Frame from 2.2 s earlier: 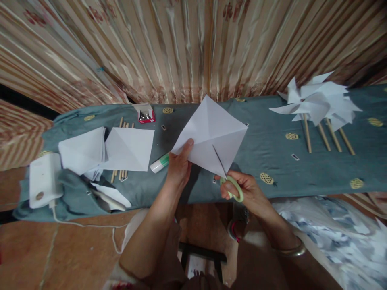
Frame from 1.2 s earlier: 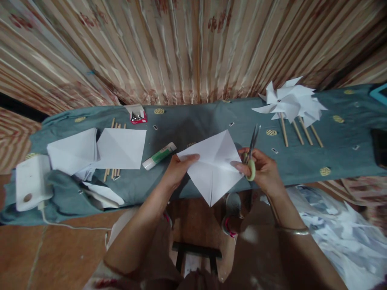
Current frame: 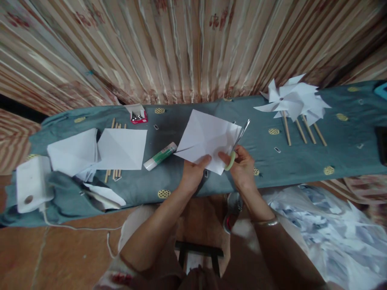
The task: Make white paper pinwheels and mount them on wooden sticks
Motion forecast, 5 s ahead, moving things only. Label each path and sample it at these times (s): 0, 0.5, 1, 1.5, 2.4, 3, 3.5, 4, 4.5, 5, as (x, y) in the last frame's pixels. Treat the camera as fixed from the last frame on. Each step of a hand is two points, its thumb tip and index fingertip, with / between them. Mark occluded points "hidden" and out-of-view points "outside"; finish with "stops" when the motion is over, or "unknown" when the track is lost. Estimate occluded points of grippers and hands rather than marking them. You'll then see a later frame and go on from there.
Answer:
creased white paper square: (207, 141) (187, 129) (190, 129) (193, 131) (193, 132) (193, 131) (193, 131) (195, 133) (196, 135) (199, 136)
green-handled scissors: (235, 149) (220, 175) (217, 182) (217, 181) (217, 181) (216, 180) (216, 179) stops
left hand: (213, 156)/(206, 149) (197, 144)/(188, 133) (196, 144)/(189, 134) (199, 146)/(192, 136) (200, 146)/(191, 136) (199, 146)/(191, 136) (200, 147)/(191, 136) (201, 148)/(192, 137) (202, 152)/(194, 141) (204, 153)/(197, 144)
right hand: (217, 154)/(226, 153) (212, 183)/(210, 179) (210, 192)/(208, 189) (208, 191)/(207, 186) (208, 189)/(209, 188) (208, 190)/(209, 187) (207, 190)/(208, 184) (208, 189)/(209, 183) stops

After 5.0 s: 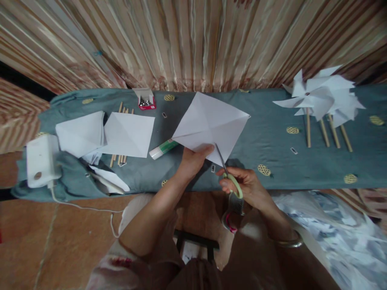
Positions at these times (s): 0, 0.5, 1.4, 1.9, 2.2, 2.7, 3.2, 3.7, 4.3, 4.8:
creased white paper square: (210, 127) (213, 129) (216, 134) (218, 134) (218, 135) (217, 135) (202, 125) (231, 151) (236, 137) (217, 137)
green-handled scissors: (227, 173) (228, 173) (229, 172) (230, 171) (230, 171) (229, 171) (239, 176) (277, 144) (274, 146) (256, 146)
left hand: (214, 146)/(207, 136) (216, 149)/(209, 144) (220, 153)/(213, 146) (221, 154)/(214, 148) (221, 154)/(214, 149) (221, 154)/(214, 146) (207, 142)/(200, 131) (217, 163)/(215, 158) (211, 143)/(218, 142) (204, 137)/(205, 136)
right hand: (218, 182)/(217, 179) (216, 184)/(220, 177) (219, 180)/(219, 176) (218, 180)/(221, 177) (217, 180)/(222, 178) (217, 180)/(220, 178) (232, 185)/(228, 180) (265, 147)/(259, 145) (254, 145)/(255, 145) (237, 146)/(239, 147)

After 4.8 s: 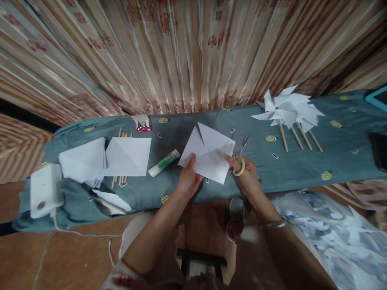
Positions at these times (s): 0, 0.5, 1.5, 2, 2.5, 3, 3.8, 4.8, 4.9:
creased white paper square: (208, 151) (195, 142) (195, 140) (194, 140) (198, 142) (200, 145) (204, 146) (206, 148) (206, 148)
green-handled scissors: (241, 156) (229, 166) (221, 181) (221, 181) (221, 182) (222, 180) stops
left hand: (197, 153)/(197, 152) (181, 146)/(182, 142) (181, 143)/(184, 141) (180, 145)/(184, 142) (183, 147)/(184, 143) (187, 150)/(189, 146) (191, 151)/(193, 148) stops
right hand: (225, 158)/(227, 159) (226, 164)/(217, 168) (217, 189)/(213, 189) (216, 190)/(216, 189) (216, 191)/(215, 189) (215, 190)/(215, 188) (214, 187)/(217, 186) stops

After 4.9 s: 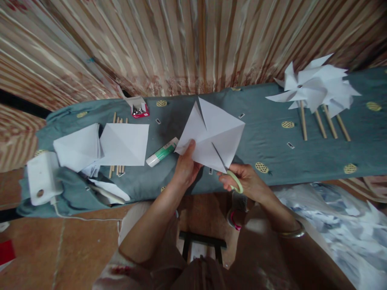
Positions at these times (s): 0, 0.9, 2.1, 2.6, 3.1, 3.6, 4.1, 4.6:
creased white paper square: (210, 135) (209, 135) (226, 166) (235, 140) (210, 136) (192, 126) (194, 126) (201, 129)
green-handled scissors: (227, 171) (228, 174) (260, 158) (274, 149) (248, 149) (227, 183) (230, 185) (229, 182)
left hand: (194, 140)/(196, 138) (192, 140)/(194, 137) (213, 156)/(213, 154) (225, 167)/(224, 150) (212, 150)/(201, 135) (195, 140)/(189, 131) (196, 140)/(190, 131) (202, 144)/(195, 136)
right hand: (216, 181)/(221, 179) (217, 184)/(220, 181) (242, 169)/(247, 162) (250, 147)/(258, 151) (232, 148)/(231, 149) (219, 189)/(215, 187) (222, 193)/(217, 190) (221, 190)/(218, 187)

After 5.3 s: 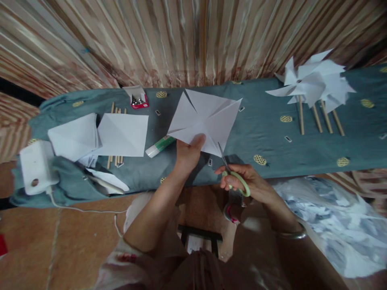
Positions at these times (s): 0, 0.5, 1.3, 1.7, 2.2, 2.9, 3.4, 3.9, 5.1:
creased white paper square: (204, 121) (204, 121) (205, 121) (208, 124) (211, 127) (215, 130) (216, 131) (214, 131) (209, 141)
green-handled scissors: (229, 172) (229, 171) (230, 170) (230, 169) (231, 168) (233, 168) (233, 167) (230, 167) (261, 148)
left hand: (205, 135)/(199, 125) (206, 135)/(198, 125) (206, 136)/(200, 127) (210, 137)/(201, 127) (211, 140)/(205, 130) (214, 144)/(209, 140) (215, 145)/(211, 141) (213, 143)/(208, 136) (215, 160)/(218, 147)
right hand: (221, 178)/(217, 177) (221, 178)/(217, 176) (220, 181)/(219, 176) (219, 180)/(219, 175) (220, 178)/(220, 174) (220, 178)/(221, 174) (220, 176)/(223, 174) (218, 177)/(221, 173) (219, 138)/(222, 132)

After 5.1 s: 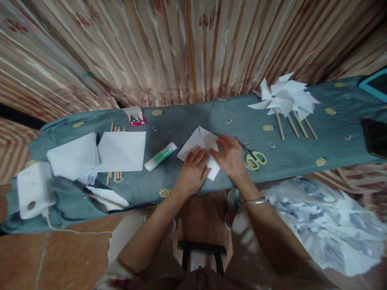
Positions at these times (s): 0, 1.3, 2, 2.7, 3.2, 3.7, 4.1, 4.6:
green and white glue stick: (161, 156) (161, 156) (161, 156) (161, 156) (161, 156) (163, 154) (205, 161) (235, 147)
white glue stick cap: (151, 164) (151, 164) (151, 164) (151, 164) (151, 164) (153, 163) (190, 169) (182, 161)
left hand: (211, 169)/(212, 156) (209, 170)/(210, 156) (210, 171)/(209, 158) (210, 171)/(210, 157) (189, 161)/(188, 147) (159, 163)/(159, 155) (204, 168)/(204, 159) (191, 161)/(188, 156)
right hand: (212, 148)/(214, 143) (207, 149)/(201, 148) (204, 135)/(197, 135) (202, 133)/(196, 127) (209, 140)/(208, 130) (216, 144)/(214, 135) (204, 164)/(200, 165) (234, 143)/(230, 148)

